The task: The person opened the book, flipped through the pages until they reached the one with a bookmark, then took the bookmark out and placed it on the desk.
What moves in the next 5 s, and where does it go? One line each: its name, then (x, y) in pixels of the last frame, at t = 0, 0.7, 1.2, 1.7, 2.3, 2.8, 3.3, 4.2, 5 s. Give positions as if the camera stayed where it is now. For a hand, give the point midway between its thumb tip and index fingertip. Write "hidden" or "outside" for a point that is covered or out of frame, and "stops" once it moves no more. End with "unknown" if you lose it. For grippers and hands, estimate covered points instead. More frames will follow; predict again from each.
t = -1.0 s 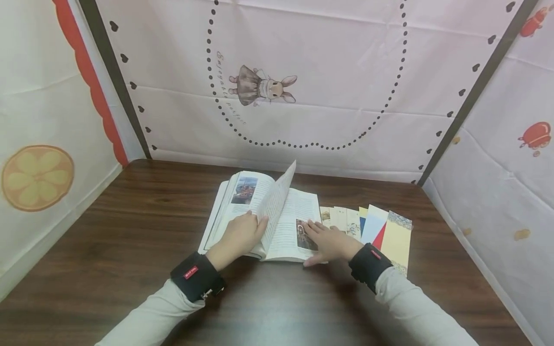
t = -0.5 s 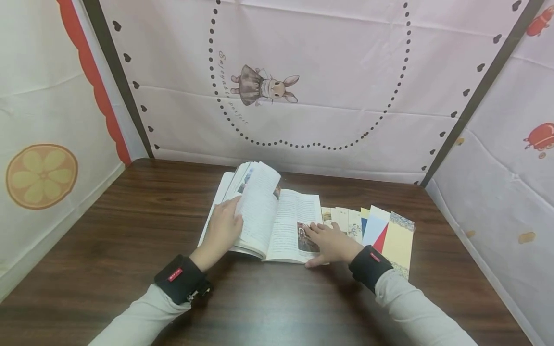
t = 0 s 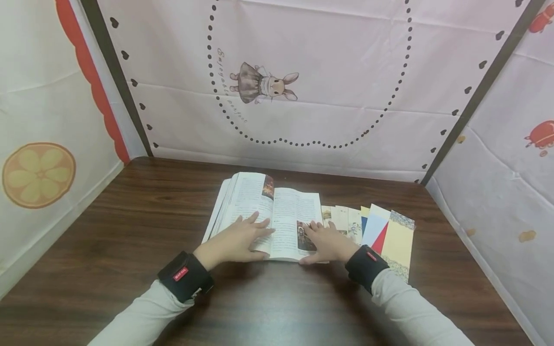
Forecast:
left hand: (260, 242) (256, 242) (265, 239) (256, 218) (246, 220) (242, 234) (245, 236) (261, 236) (259, 227)
right hand: (290, 242) (293, 248) (272, 234) (288, 240) (292, 247) (300, 239) (298, 218) (258, 208) (294, 234)

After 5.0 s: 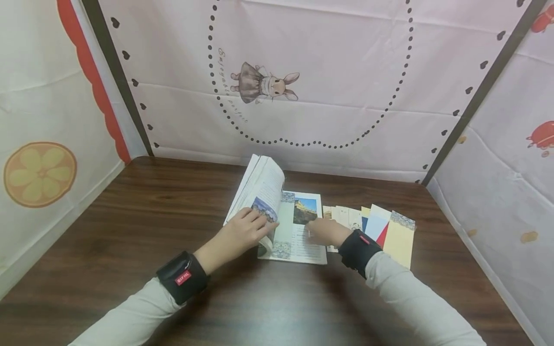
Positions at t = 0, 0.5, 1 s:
pale green bookmark with patterned ends: (284, 226) (284, 226) (275, 213)
left hand: (260, 227) (238, 234) (238, 234)
right hand: (294, 234) (293, 239) (276, 219)

